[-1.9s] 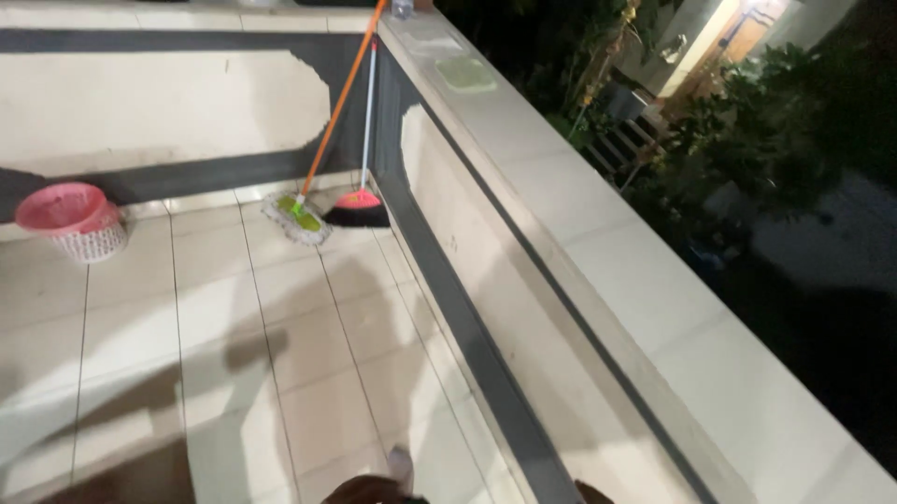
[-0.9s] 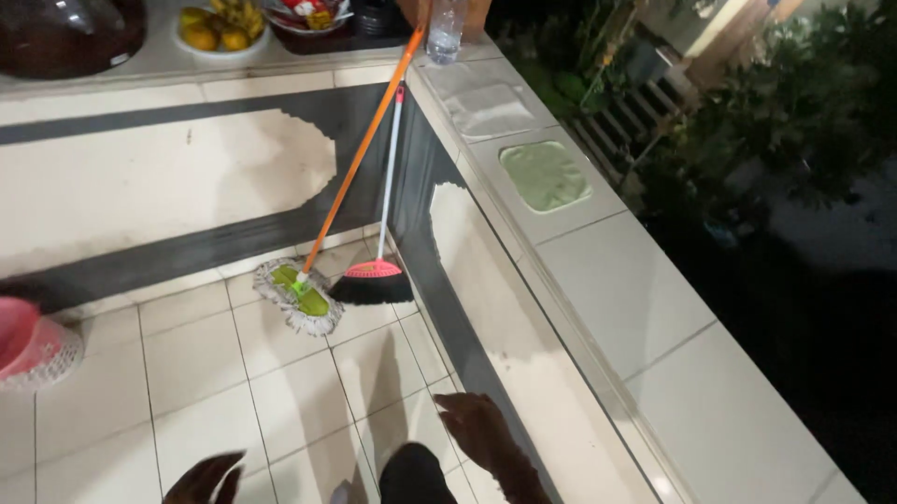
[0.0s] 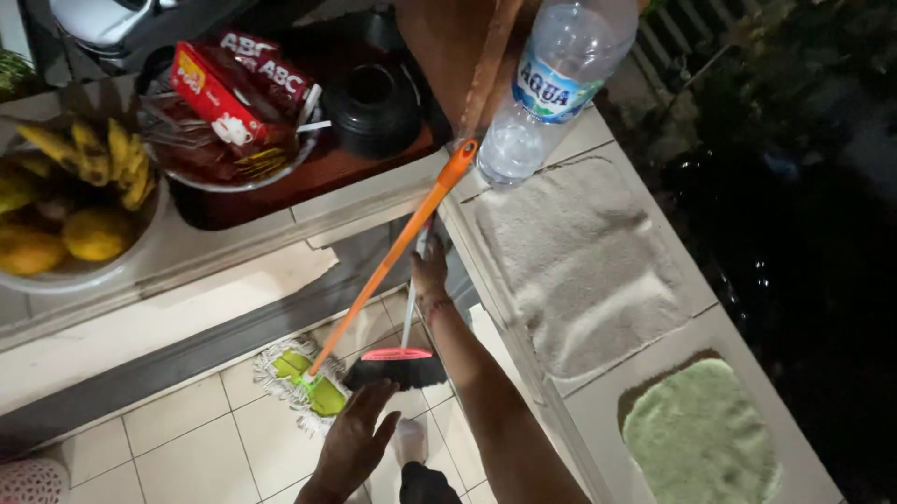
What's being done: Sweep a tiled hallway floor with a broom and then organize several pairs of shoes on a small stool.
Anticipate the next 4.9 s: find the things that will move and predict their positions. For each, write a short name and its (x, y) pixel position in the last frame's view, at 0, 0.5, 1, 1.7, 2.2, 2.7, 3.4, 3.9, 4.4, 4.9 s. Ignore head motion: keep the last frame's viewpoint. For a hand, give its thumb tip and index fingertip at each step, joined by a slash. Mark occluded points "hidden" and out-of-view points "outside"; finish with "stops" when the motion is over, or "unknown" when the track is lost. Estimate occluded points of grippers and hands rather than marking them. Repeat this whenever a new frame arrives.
pink broom with black bristles: (408, 325) (402, 362) (387, 456) outside outside outside outside outside outside outside
left hand: (398, 419)/(395, 389) (392, 423)/(388, 392) outside outside outside outside unknown
right hand: (411, 252)/(429, 236) (439, 348)/(436, 333) outside outside outside unknown

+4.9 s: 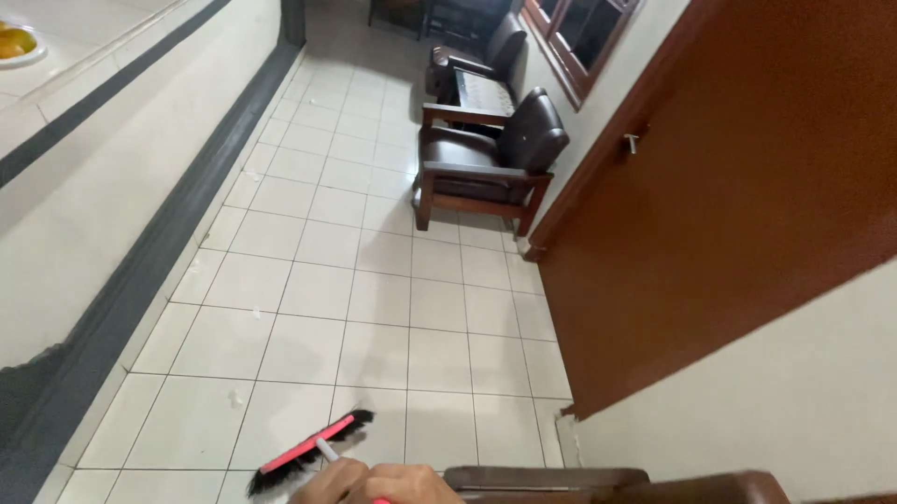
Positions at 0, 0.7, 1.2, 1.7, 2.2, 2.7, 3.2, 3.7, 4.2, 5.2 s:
pink broom with black bristles: (328, 451) (352, 166) (345, 103) (346, 58) (385, 25) (386, 0) outside outside outside (425, 31)
left hand: (356, 466)/(354, 462) (367, 213)/(378, 203) (358, 145)/(361, 135) (352, 98)/(356, 94) (388, 54)/(394, 49) (385, 35)/(389, 29) outside outside (431, 1)/(436, 2) (409, 31)/(411, 34)
right hand: (362, 484)/(362, 483) (370, 202)/(375, 194) (362, 104)/(363, 103) (362, 40)/(360, 38) (396, 19)/(395, 18) outside outside outside outside/(433, 1) (409, 15)/(410, 19)

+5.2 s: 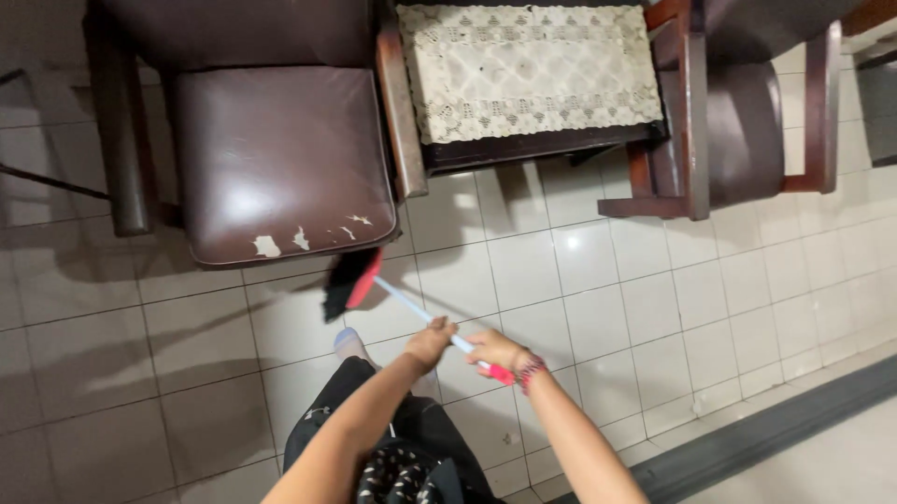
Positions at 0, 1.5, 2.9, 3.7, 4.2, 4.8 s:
pink broom with black bristles: (402, 300) (519, 372) (426, 410) (558, 435) (512, 372) (590, 351)
left hand: (446, 342)/(453, 331) (523, 432)/(530, 422) outside/(410, 502) (511, 471)/(529, 470) (474, 435)/(498, 433) (555, 376)/(565, 379)
right hand: (467, 362)/(459, 353) (533, 470)/(532, 458) outside (517, 487)/(511, 490) (490, 461)/(488, 471) (556, 379)/(551, 385)

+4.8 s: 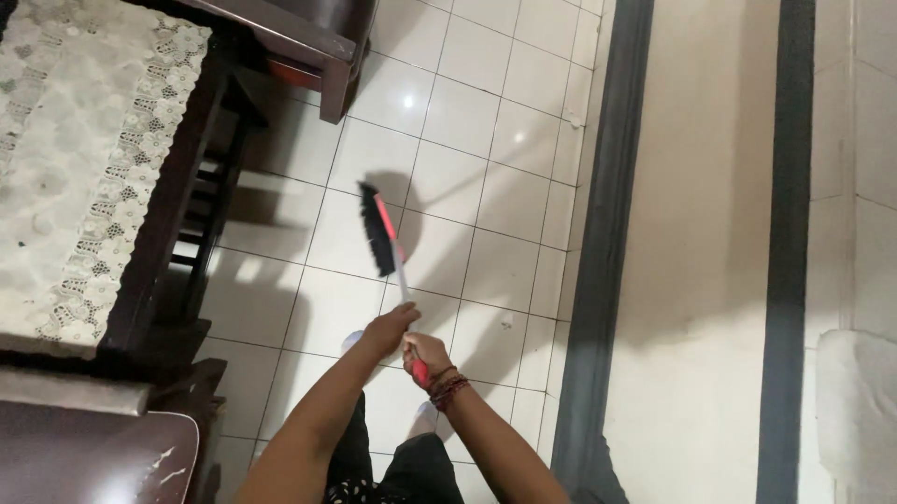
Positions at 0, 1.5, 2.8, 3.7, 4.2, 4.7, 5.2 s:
pink broom with black bristles: (401, 277) (547, 442) (554, 461) (604, 320) (653, 249) (644, 169) (613, 170)
left hand: (406, 328)/(417, 316) outside outside (573, 330)/(578, 329) (637, 307)/(648, 306) (638, 212)/(644, 207) (638, 249)/(648, 231)
right hand: (405, 335)/(407, 344) outside outside (587, 306)/(589, 313) (663, 307)/(662, 319) (651, 198)/(660, 205) (673, 250)/(671, 249)

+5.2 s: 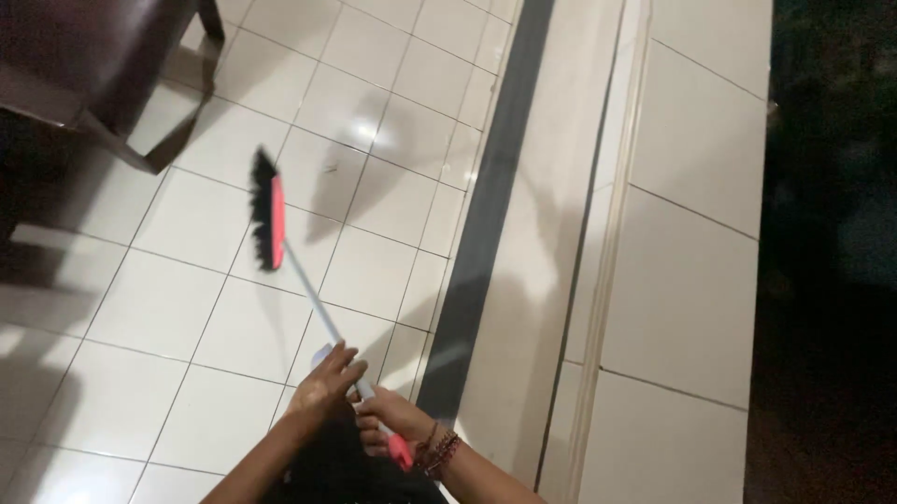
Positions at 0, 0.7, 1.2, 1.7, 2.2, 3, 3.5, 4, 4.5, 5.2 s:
pink broom with black bristles: (308, 287) (333, 203) (333, 155) (407, 121) (431, 76) (474, 37) (329, 122) (357, 20) (276, 32) outside
left hand: (346, 385)/(362, 362) (370, 221)/(374, 216) (404, 225)/(402, 202) (438, 141)/(439, 140) (483, 128)/(485, 114) (488, 117)/(493, 97) (388, 164)/(393, 150) (381, 76)/(386, 65) (329, 74)/(339, 52) outside
right hand: (357, 400)/(357, 398) (371, 225)/(375, 226) (415, 222)/(415, 226) (436, 141)/(447, 149) (502, 121)/(497, 130) (494, 109)/(489, 109) (401, 146)/(408, 153) (374, 58)/(376, 65) (345, 50)/(351, 52) outside

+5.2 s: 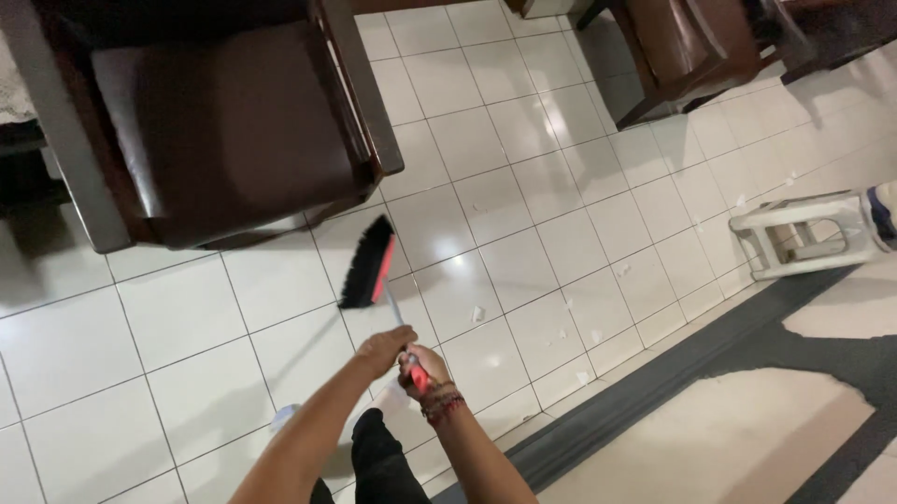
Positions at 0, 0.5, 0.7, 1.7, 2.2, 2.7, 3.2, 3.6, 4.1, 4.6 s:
pink broom with black bristles: (394, 304) (384, 341) (384, 356) (454, 230) (541, 179) (470, 125) (532, 106) (535, 87) outside outside
left hand: (394, 347)/(412, 335) (430, 420)/(437, 409) (437, 415)/(442, 406) (470, 297)/(476, 280) (516, 225)/(530, 217) (493, 174)/(500, 158) (529, 152)/(540, 138) (549, 112)/(558, 98) (436, 31)/(441, 27) outside
right hand: (407, 343)/(405, 347) (452, 425)/(443, 423) (456, 415)/(450, 420) (487, 288)/(477, 289) (512, 226)/(510, 225) (504, 168)/(497, 174) (539, 135)/(538, 142) (544, 145)/(540, 149) (450, 18)/(451, 22) outside

